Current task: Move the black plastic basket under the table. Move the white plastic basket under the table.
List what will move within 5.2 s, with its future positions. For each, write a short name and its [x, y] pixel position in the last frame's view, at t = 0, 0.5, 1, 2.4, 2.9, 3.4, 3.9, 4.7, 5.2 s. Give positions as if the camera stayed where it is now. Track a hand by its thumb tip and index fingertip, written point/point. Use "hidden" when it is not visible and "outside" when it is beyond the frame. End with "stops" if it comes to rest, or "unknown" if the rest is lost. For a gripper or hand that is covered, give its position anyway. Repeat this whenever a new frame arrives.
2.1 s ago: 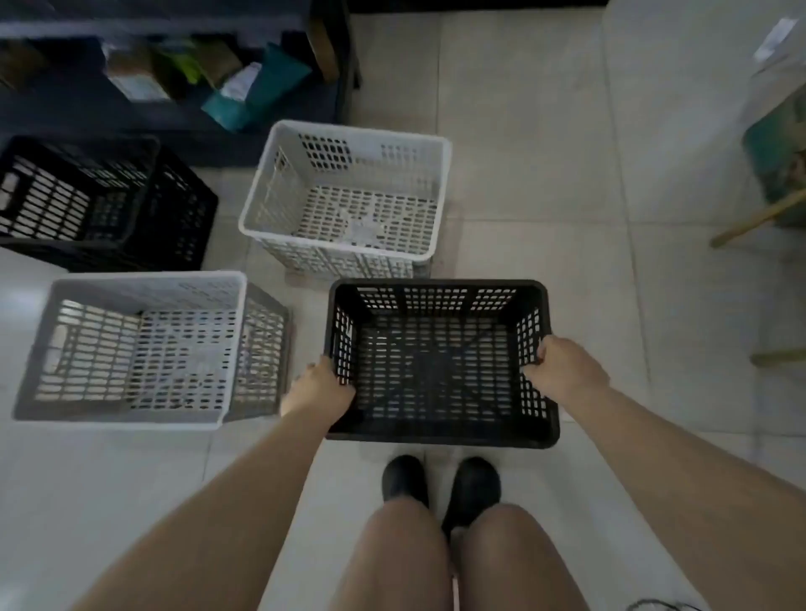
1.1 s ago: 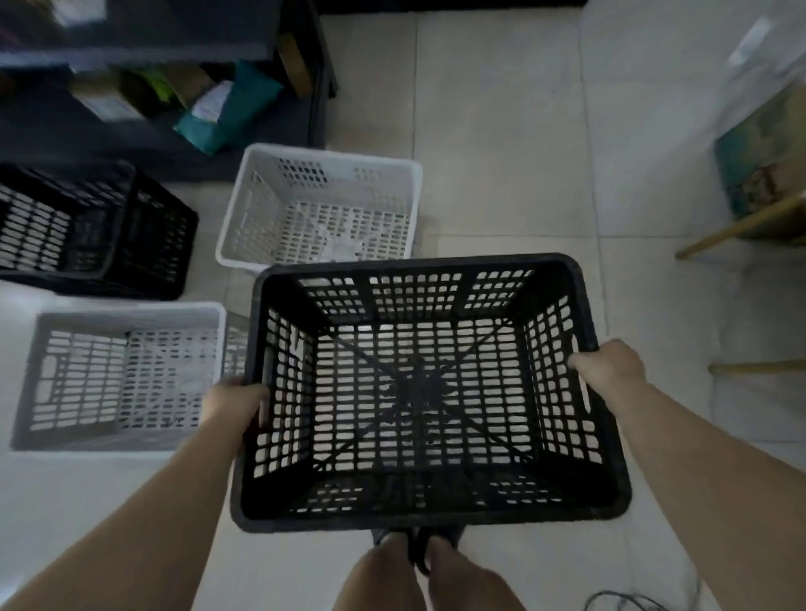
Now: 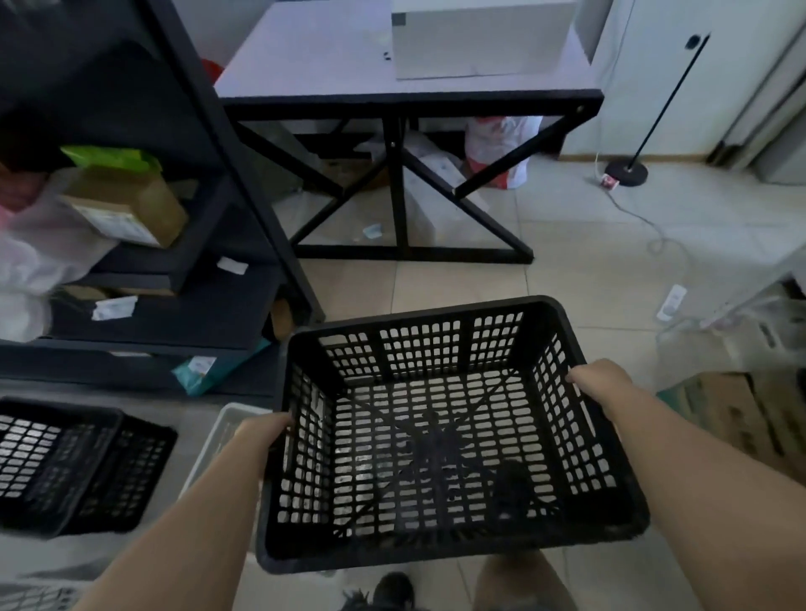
black plastic basket: [441, 435] [452, 289] [420, 270] [385, 329] stops
left hand: [294, 423]/[289, 434] [355, 322]/[354, 337] [367, 300]/[364, 313] [373, 245]/[366, 260] [452, 398]/[431, 423] outside outside outside outside
right hand: [570, 382]/[576, 385] [510, 215]/[515, 218] [442, 207]/[450, 209] [356, 178]/[353, 189] [359, 262]/[369, 264] [293, 446]/[298, 454] outside outside outside

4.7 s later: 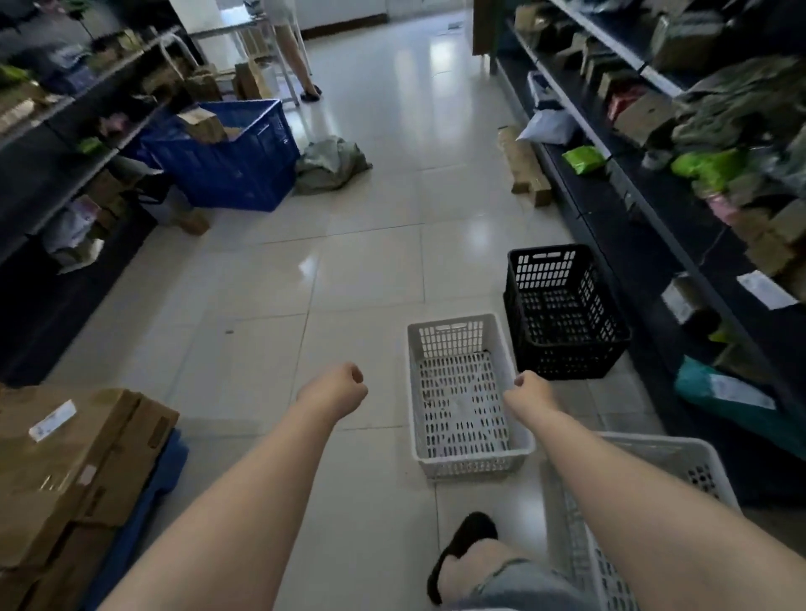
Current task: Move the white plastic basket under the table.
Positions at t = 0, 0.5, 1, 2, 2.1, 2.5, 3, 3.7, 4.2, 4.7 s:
white plastic basket: [463, 394] [463, 394] [463, 394] [457, 393] [452, 391] [440, 373] [442, 400] [544, 585] outside outside
left hand: [360, 387]/[360, 381] [426, 255]/[426, 257] [480, 259]/[485, 260] [449, 323]/[452, 318] [445, 320]/[447, 314] [444, 289]/[446, 289] [490, 287]/[485, 285] [603, 408]/[592, 399] outside outside
right hand: [514, 393]/[512, 390] [517, 303]/[531, 304] [503, 358]/[522, 380] [469, 449]/[479, 468] [470, 450]/[477, 467] [457, 441]/[466, 463] [422, 496]/[408, 532] outside outside unknown

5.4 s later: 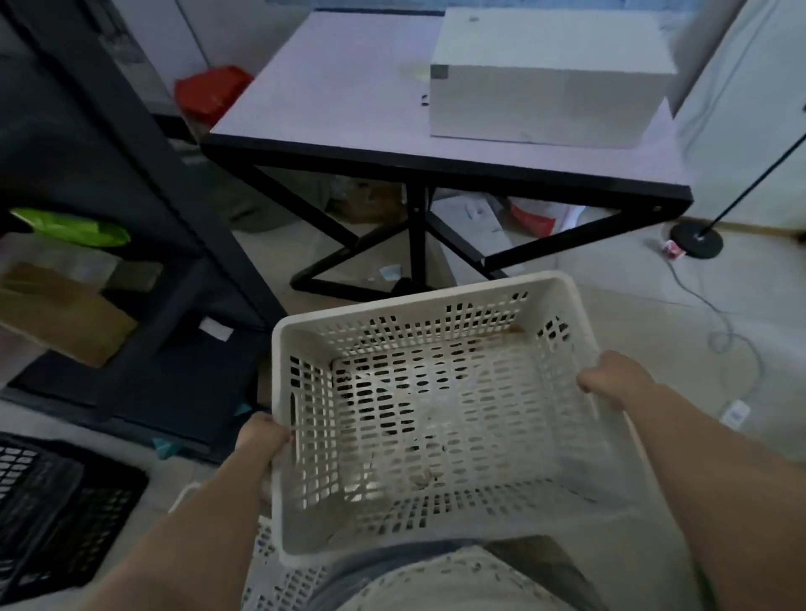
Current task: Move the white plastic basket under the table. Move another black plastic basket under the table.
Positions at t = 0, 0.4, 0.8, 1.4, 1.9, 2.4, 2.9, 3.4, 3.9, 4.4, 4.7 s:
white plastic basket: [441, 422] [428, 363] [429, 337] [414, 330] [400, 341] stops
left hand: [282, 435]/[279, 432] [298, 397]/[293, 403] [355, 393]/[351, 402] [346, 393]/[346, 391] [360, 381]/[346, 392] outside outside unknown
right hand: [584, 386]/[594, 378] [516, 282]/[520, 284] [458, 257]/[463, 252] [447, 250]/[441, 253] [416, 279]/[408, 276] [262, 422]/[267, 433] outside unknown

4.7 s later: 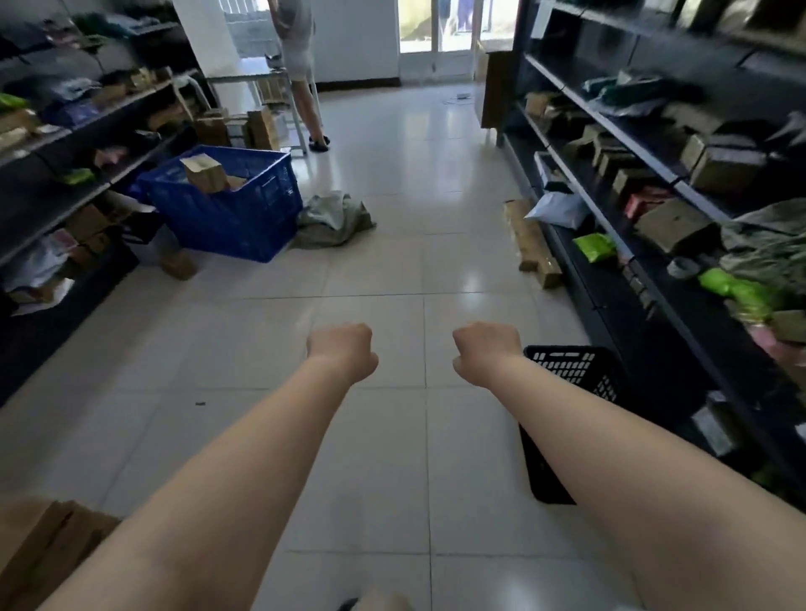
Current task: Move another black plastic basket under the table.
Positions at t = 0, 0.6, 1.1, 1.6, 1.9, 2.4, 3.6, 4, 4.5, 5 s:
black plastic basket: [567, 409] [567, 409] [567, 409] [567, 409] [579, 414] [605, 351] [628, 587] outside hidden hidden
left hand: [361, 347]/[358, 349] [514, 249]/[511, 251] [582, 290]/[584, 291] [567, 353]/[570, 343] [562, 353]/[561, 348] [589, 281]/[591, 279] [748, 463]/[745, 459] outside outside unknown
right hand: [464, 347]/[462, 343] [580, 292]/[576, 297] [638, 377]/[640, 386] [605, 442]/[634, 476] [606, 460]/[611, 474] [646, 418]/[644, 414] outside outside unknown

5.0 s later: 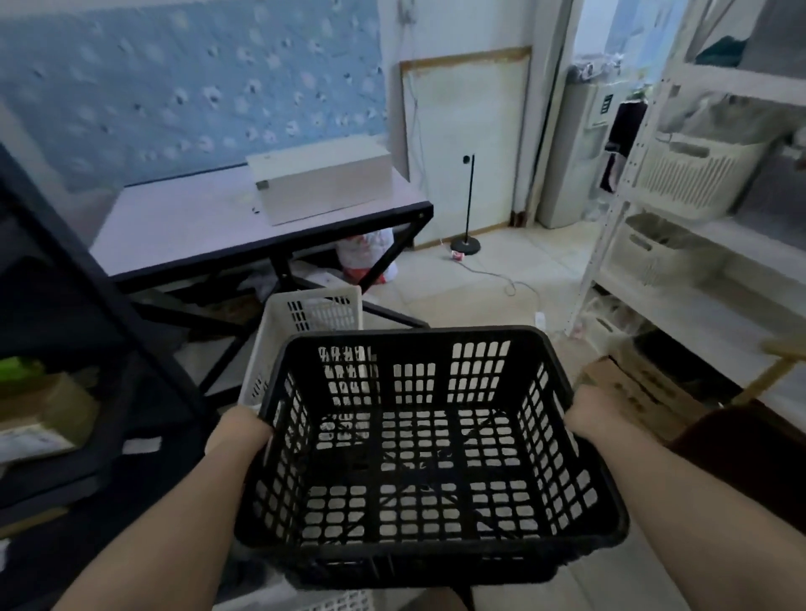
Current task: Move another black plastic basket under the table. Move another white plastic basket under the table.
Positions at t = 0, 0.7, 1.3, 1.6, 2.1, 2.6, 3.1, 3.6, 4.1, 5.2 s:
black plastic basket: [426, 456] [360, 312] [323, 305] [303, 312] [297, 322] [282, 358] stops
left hand: [263, 428]/[263, 429] [251, 330]/[252, 336] [266, 350]/[272, 341] [259, 352]/[265, 346] [277, 344]/[278, 355] [286, 322]/[273, 340] [390, 405]/[379, 430] [573, 597]/outside outside unknown
right hand: [567, 414]/[568, 419] [425, 240]/[427, 243] [336, 219]/[338, 213] [312, 224]/[311, 226] [293, 230]/[295, 230] [272, 248]/[268, 256] [319, 347]/[322, 343] [407, 518]/[398, 532] outside outside

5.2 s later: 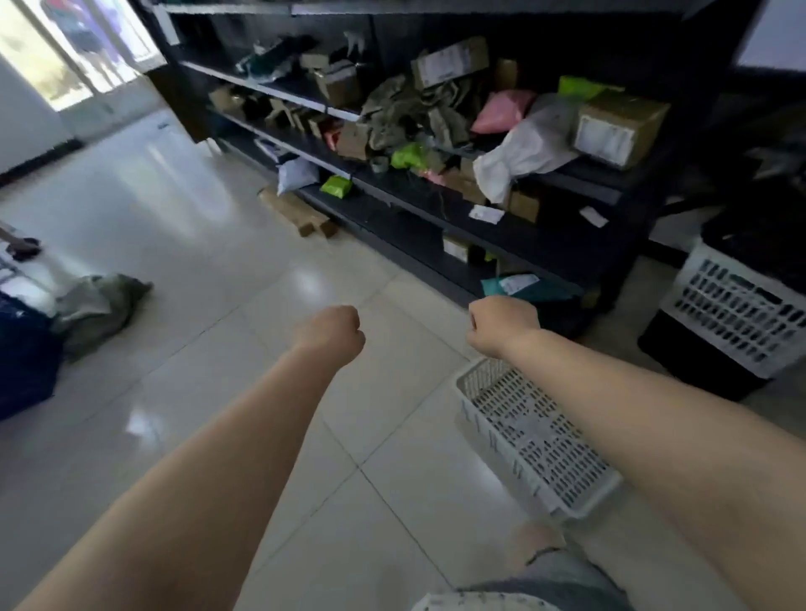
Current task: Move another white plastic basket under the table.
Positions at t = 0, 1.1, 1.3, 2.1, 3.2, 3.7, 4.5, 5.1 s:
white plastic basket: [535, 435] [535, 435] [535, 435] [557, 418] [754, 447] outside outside outside
left hand: [351, 327]/[351, 325] [501, 364]/[501, 350] [489, 370]/[486, 349] [474, 296]/[467, 299] [677, 283]/[666, 284] [790, 280]/[783, 270] outside outside
right hand: [473, 325]/[475, 326] [591, 444]/[621, 454] [586, 462]/[635, 474] [701, 443]/[717, 453] outside outside outside outside

